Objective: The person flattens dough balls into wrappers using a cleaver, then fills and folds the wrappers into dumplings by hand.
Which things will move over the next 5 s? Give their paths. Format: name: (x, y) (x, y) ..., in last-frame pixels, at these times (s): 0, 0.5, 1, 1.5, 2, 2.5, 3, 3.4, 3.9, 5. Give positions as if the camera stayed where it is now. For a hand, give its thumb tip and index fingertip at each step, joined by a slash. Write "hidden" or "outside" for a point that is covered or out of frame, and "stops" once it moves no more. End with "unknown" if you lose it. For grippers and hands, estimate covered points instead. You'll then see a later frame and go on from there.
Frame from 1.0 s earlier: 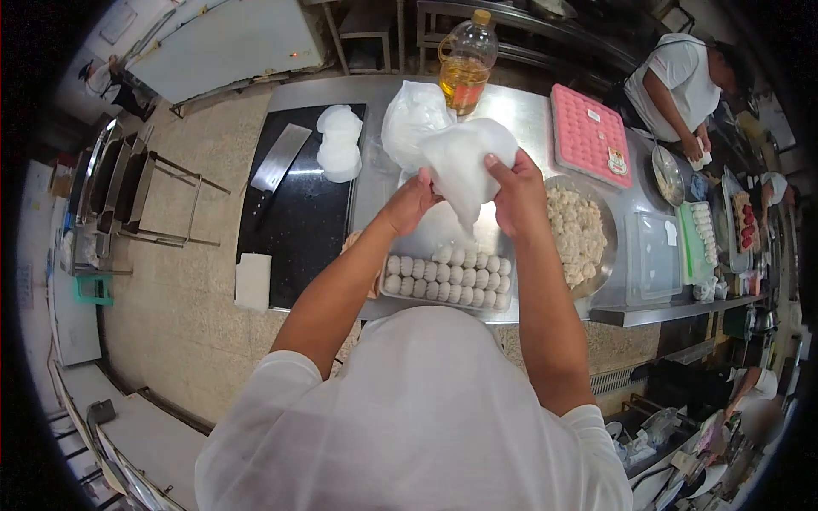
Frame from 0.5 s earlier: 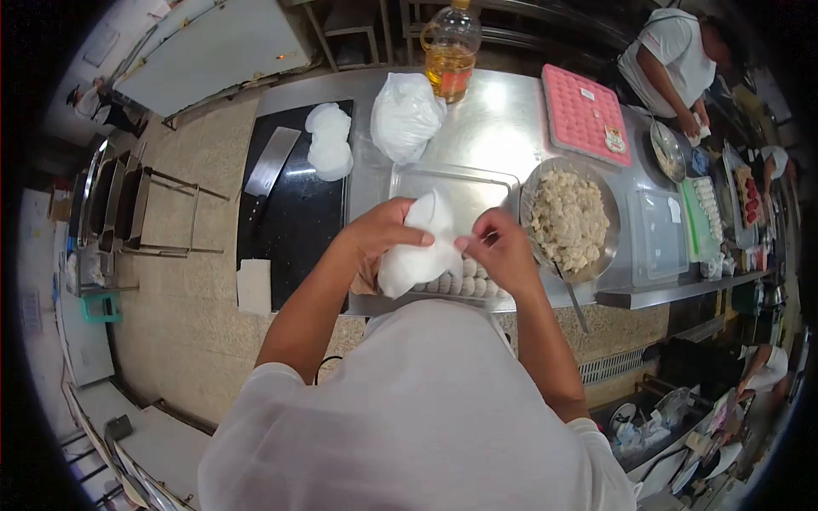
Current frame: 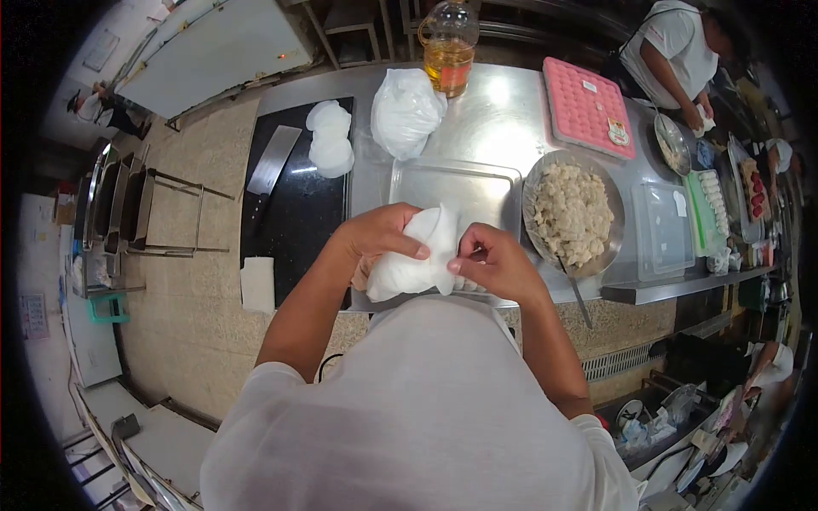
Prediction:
stack of white dumpling wrappers: (419, 255) (418, 252) (417, 247) (444, 185) stops
single round dumpling wrapper: hidden hidden (479, 251) (592, 231) (469, 227) (483, 244) (476, 239) (480, 231) (504, 238) (509, 237)
metal filling spatula: (574, 289) (574, 289) (574, 289) (574, 289) (565, 269) (578, 268) (560, 263) (559, 260) (558, 257) (548, 260)
left hand: (425, 261)/(443, 243) (426, 249)/(444, 234) (427, 244)/(444, 234) (455, 172)/(450, 142) (438, 186)/(482, 204) (486, 226)/(492, 223) (462, 240)/(483, 227) (475, 208)/(484, 213) (507, 213)/(516, 225) (509, 209)/(520, 223)
right hand: (452, 266)/(469, 260) (455, 260)/(470, 258) (486, 241)/(489, 224) (599, 231)/(614, 219) (559, 278)/(565, 265) (593, 288)/(589, 276) (580, 290)/(575, 276) (573, 287)/(569, 274) (573, 282)/(568, 268) (562, 288)/(559, 274)

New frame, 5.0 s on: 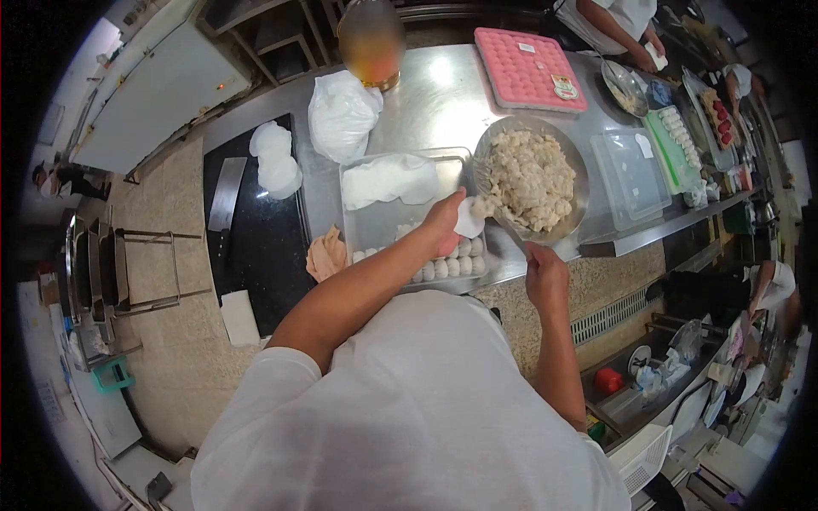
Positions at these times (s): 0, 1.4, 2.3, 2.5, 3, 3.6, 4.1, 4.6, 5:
single round dumpling wrapper: (469, 217) (448, 213) (456, 210) (457, 209) (456, 221) (443, 210) (410, 205) (395, 217) (383, 269)
metal filling spatula: (511, 233) (516, 220) (513, 220) (507, 218) (485, 237) (531, 230) (539, 271) stops
left hand: (462, 189)/(478, 200) (431, 181)/(454, 191) (444, 179)/(460, 189) (448, 179)/(463, 188) (443, 184)/(468, 202) (415, 177)/(453, 185) (334, 182)/(412, 165) (418, 282)/(409, 201) (434, 305)/(405, 230)
right hand: (534, 257)/(528, 244) (535, 232)/(530, 227) (535, 241)/(531, 233) (533, 246)/(528, 238) (520, 262)/(514, 252) (550, 257)/(549, 255) (443, 232)/(444, 225) (422, 238)/(448, 205) (415, 272)/(436, 245)

